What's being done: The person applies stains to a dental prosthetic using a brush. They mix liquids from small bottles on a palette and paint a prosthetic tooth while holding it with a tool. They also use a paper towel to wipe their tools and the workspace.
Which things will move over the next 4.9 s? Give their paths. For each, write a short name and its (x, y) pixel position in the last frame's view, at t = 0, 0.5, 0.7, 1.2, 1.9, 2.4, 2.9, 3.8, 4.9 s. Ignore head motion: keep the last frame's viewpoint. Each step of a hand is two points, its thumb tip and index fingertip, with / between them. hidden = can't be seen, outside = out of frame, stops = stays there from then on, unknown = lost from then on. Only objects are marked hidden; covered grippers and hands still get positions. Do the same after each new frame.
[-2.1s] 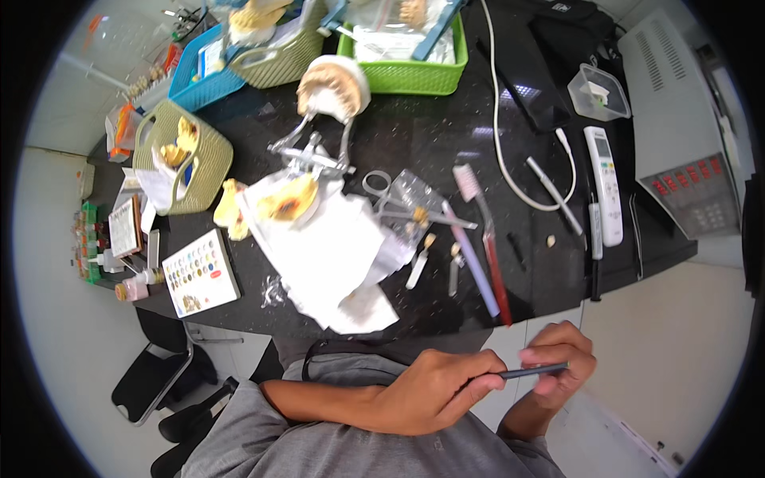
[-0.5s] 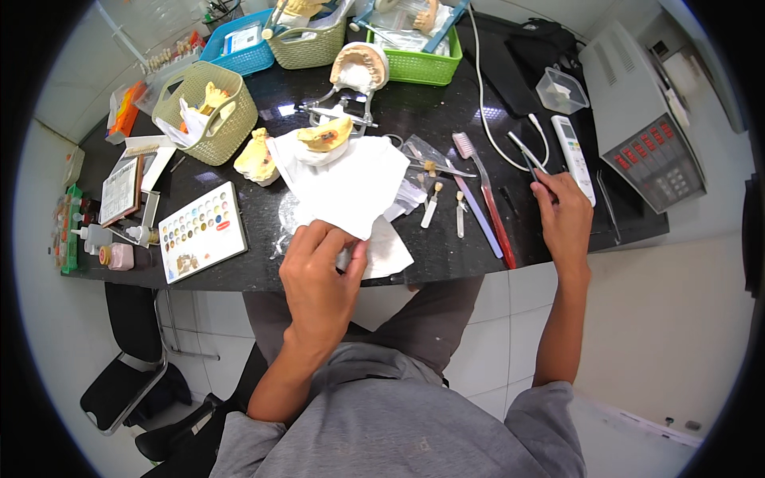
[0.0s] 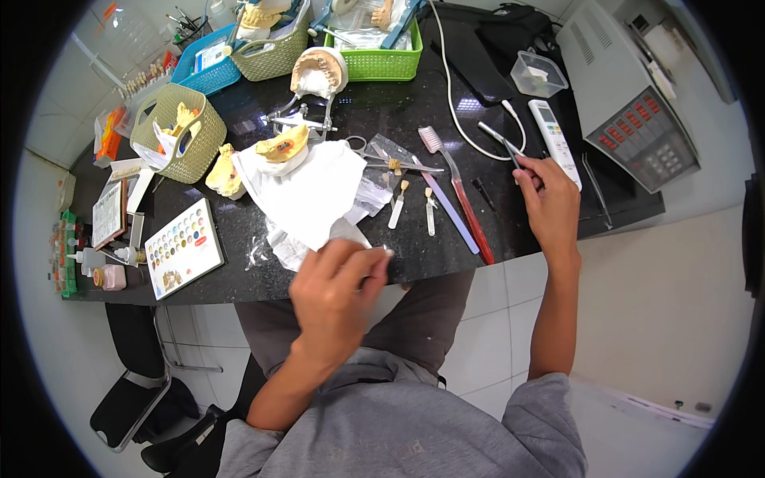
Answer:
metal locking forceps: (392, 164) (392, 164) (392, 164) (392, 164) (392, 164) (392, 164) (409, 222) (446, 357) (368, 421)
ivory prosthetic tooth crown: (520, 183) (520, 183) (520, 183) hidden hidden hidden hidden hidden (308, 335)
left hand: (377, 261)/(378, 255) (382, 262)/(374, 248) (264, 171)/(253, 127) (285, 247)/(271, 232) (431, 332)/(443, 326) (376, 351)/(386, 343) (341, 245)/(346, 235) (311, 354)/(298, 337) (233, 352)/(243, 337)
right hand: (519, 172)/(522, 161) (516, 176)/(519, 164) (542, 168)/(540, 157) (525, 188)/(520, 178) (444, 322)/(444, 320) (552, 228)/(547, 224) (389, 162)/(389, 157) (446, 354)/(456, 358) (379, 436)/(362, 411)

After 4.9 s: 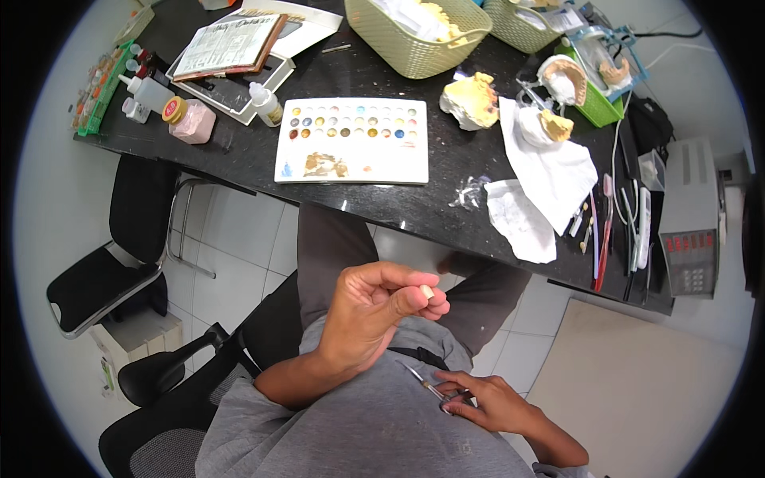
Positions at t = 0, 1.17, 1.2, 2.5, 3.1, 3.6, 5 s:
dark blue fine-tipped brush: (630, 249) (630, 249) (630, 249) (630, 249) (683, 272) (652, 255) (636, 254)
metal locking forceps: (438, 393) (474, 338) (474, 338) (425, 296) (427, 272) (374, 281) (443, 285)
ivory prosthetic tooth crown: (427, 292) (461, 308) (460, 308) (401, 249) (414, 242) (359, 241) (437, 254)
left hand: (412, 294)/(428, 280) (452, 314)/(458, 294) (453, 316)/(458, 296) (419, 271)/(418, 278) (420, 267)/(432, 280) (366, 262)/(383, 274) (439, 276)/(453, 286)
right hand: (444, 411)/(432, 382) (446, 369)/(476, 313) (446, 369)/(475, 313) (632, 258)/(635, 252) (678, 268)/(675, 268) (645, 255)/(640, 235) (613, 227)/(625, 237)

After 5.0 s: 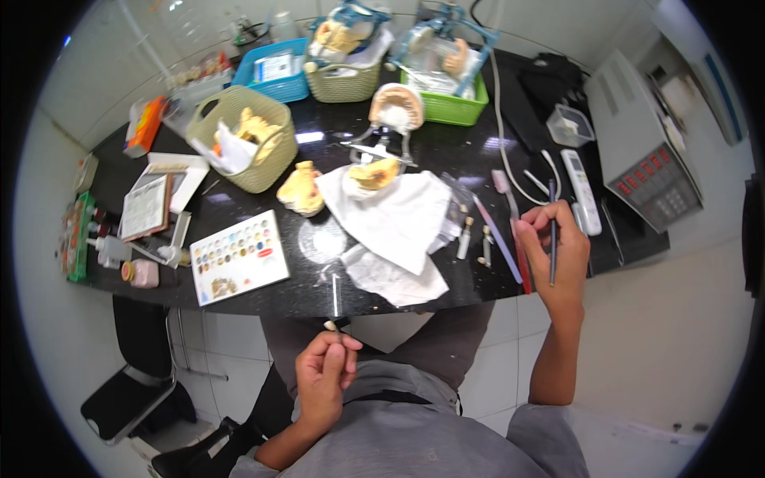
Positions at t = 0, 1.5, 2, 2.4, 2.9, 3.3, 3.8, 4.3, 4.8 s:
dark blue fine-tipped brush: (553, 239) (438, 259) (438, 224) (464, 109) (432, 93) (506, 21) (507, 90) (592, 95) (545, 138)
metal locking forceps: (341, 349) (304, 342) (301, 343) (303, 353) (290, 350) (292, 349) (366, 240) (324, 177) (275, 101)
ivory prosthetic tooth crown: (330, 325) (280, 314) (278, 313) (281, 320) (273, 326) (279, 327) (356, 203) (300, 119) (238, 22)
large white paper towel: (392, 219) (376, 232) (375, 222) (375, 222) (375, 222) (375, 222) (385, 200) (459, 94) (411, 80)
metal articulator with dental casts: (384, 143) (384, 143) (384, 143) (384, 143) (391, 143) (430, 56) (435, 103) (521, 89) (480, 142)
folded white paper slip: (448, 229) (417, 208) stops
left hand: (336, 342)/(356, 346) (289, 328)/(308, 336) (290, 329)/(307, 337) (290, 336)/(312, 342) (280, 343)/(302, 345) (286, 343)/(308, 347) (355, 232)/(384, 226) (370, 66)/(414, 67) (258, 37)/(295, 35)
right hand: (514, 224)/(535, 226) (434, 261)/(435, 258) (435, 231)/(434, 213) (426, 115)/(436, 94) (414, 104)/(410, 81) (471, 24)/(484, 10) (481, 78)/(502, 69) (562, 76)/(576, 78) (523, 120)/(540, 106)

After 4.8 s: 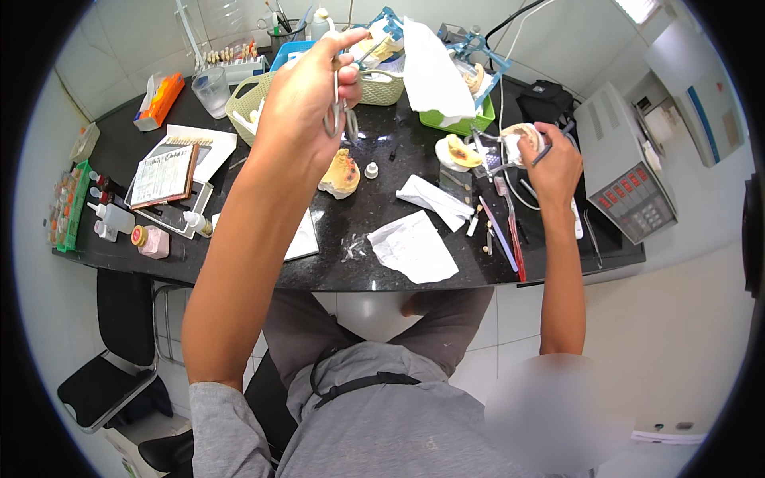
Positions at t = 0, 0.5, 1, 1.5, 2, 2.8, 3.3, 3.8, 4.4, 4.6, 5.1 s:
dark blue fine-tipped brush: (541, 153) (527, 149) (524, 149) (549, 167) (475, 244) (388, 242) (368, 232) (365, 229) (344, 194) (342, 194) (334, 200)
metal locking forceps: (341, 90) (379, 82) (381, 133) (383, 115) (364, 195) (271, 307) (296, 341) (292, 331) (293, 337) hidden hidden
ivory prosthetic tooth crown: (323, 13) hidden hidden hidden (356, 117) (257, 276) (306, 333) (303, 329) (299, 336) (289, 330) (291, 331)
metal articulator with dental casts: (490, 152) (477, 153) (469, 151) stops
left hand: (343, 32)/(364, 38) (392, 93)/(398, 114) (395, 151)/(385, 141) (392, 132)/(387, 127) (421, 177)/(426, 177) (309, 294)/(319, 281) (300, 345)/(298, 340) (294, 329)/(297, 320) (295, 332)/(293, 305) (293, 333)/(286, 301) (293, 333)/(284, 311)
right hand: (524, 137)/(538, 127) (508, 137)/(522, 129) (496, 138)/(514, 134) (546, 137)/(543, 133) (450, 241)/(469, 225) (377, 258)/(383, 236) (342, 235)/(346, 232) (348, 232)/(353, 229) (327, 203)/(328, 196) (322, 201)/(325, 196) (316, 209)/(319, 204)

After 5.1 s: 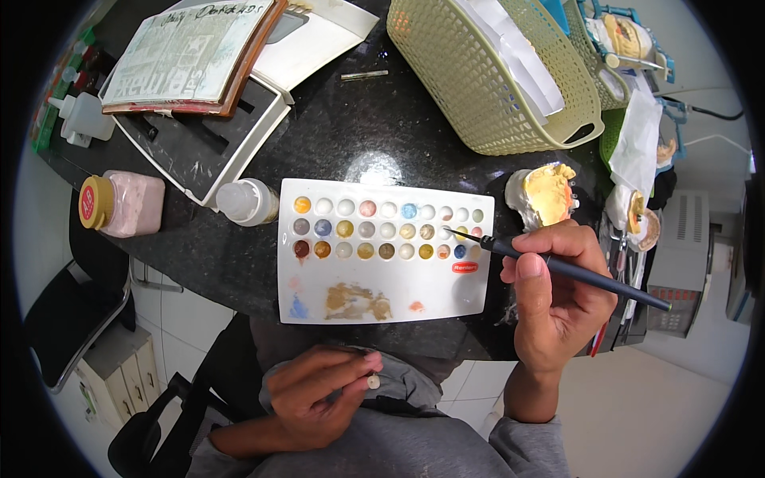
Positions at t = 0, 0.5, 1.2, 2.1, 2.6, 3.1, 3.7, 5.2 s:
dark blue fine-tipped brush: (559, 266) (586, 287) (562, 330) (543, 325) (551, 347) (539, 351) (542, 361) (497, 388)
metal locking forceps: hidden hidden (374, 375) (384, 388) (394, 374) stops
ivory prosthetic tooth crown: (373, 382) (383, 376) (381, 368) (394, 355) (398, 336) (399, 336) (405, 320) (397, 309)
left hand: (368, 377)/(372, 357) (382, 379)/(387, 359) (387, 380)/(385, 361) (395, 377)/(392, 360) (399, 373)/(401, 347) (400, 370)/(398, 349) (403, 361)/(402, 339) (403, 358)/(402, 333)
right hand: (514, 254)/(518, 245) (572, 285)/(571, 269) (526, 328)/(528, 311) (518, 325)/(522, 309) (531, 343)/(537, 325) (515, 344)/(522, 329) (544, 367)/(529, 344) (472, 382)/(483, 368)

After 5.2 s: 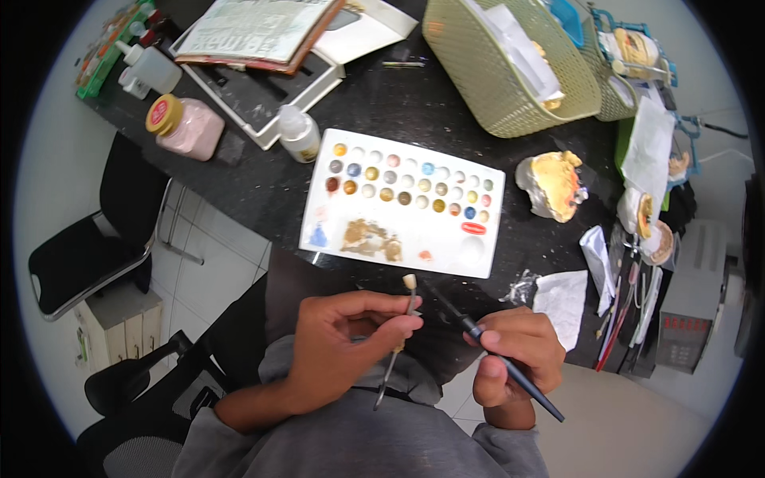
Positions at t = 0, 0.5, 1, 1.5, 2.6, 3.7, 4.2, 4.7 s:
dark blue fine-tipped brush: (496, 353) (567, 303) (646, 303) (569, 265) stops
metal locking forceps: (397, 344) (395, 342) (377, 322) (317, 323) (429, 110) (413, 91) stops
ivory prosthetic tooth crown: (410, 281) (402, 295) (381, 298) (317, 243) (446, 125) (479, 139) (479, 139) hidden
large white paper towel: (648, 149) (648, 149) (648, 149) (648, 149) (648, 149) (614, 370) (529, 241) (509, 280)
left hand: (408, 325)/(411, 301) (403, 332)/(404, 309) (377, 326)/(382, 308) (325, 300)/(323, 269) (415, 109)/(419, 103) (409, 273)/(467, 158) (397, 257)/(471, 129) (401, 255)/(482, 123)
right hand: (472, 348)/(484, 332) (532, 290)/(545, 275) (631, 300)/(634, 273) (564, 301)/(578, 279) (632, 318)/(637, 310) (571, 354)/(598, 327) (485, 263)/(478, 235) (494, 283)/(489, 262)

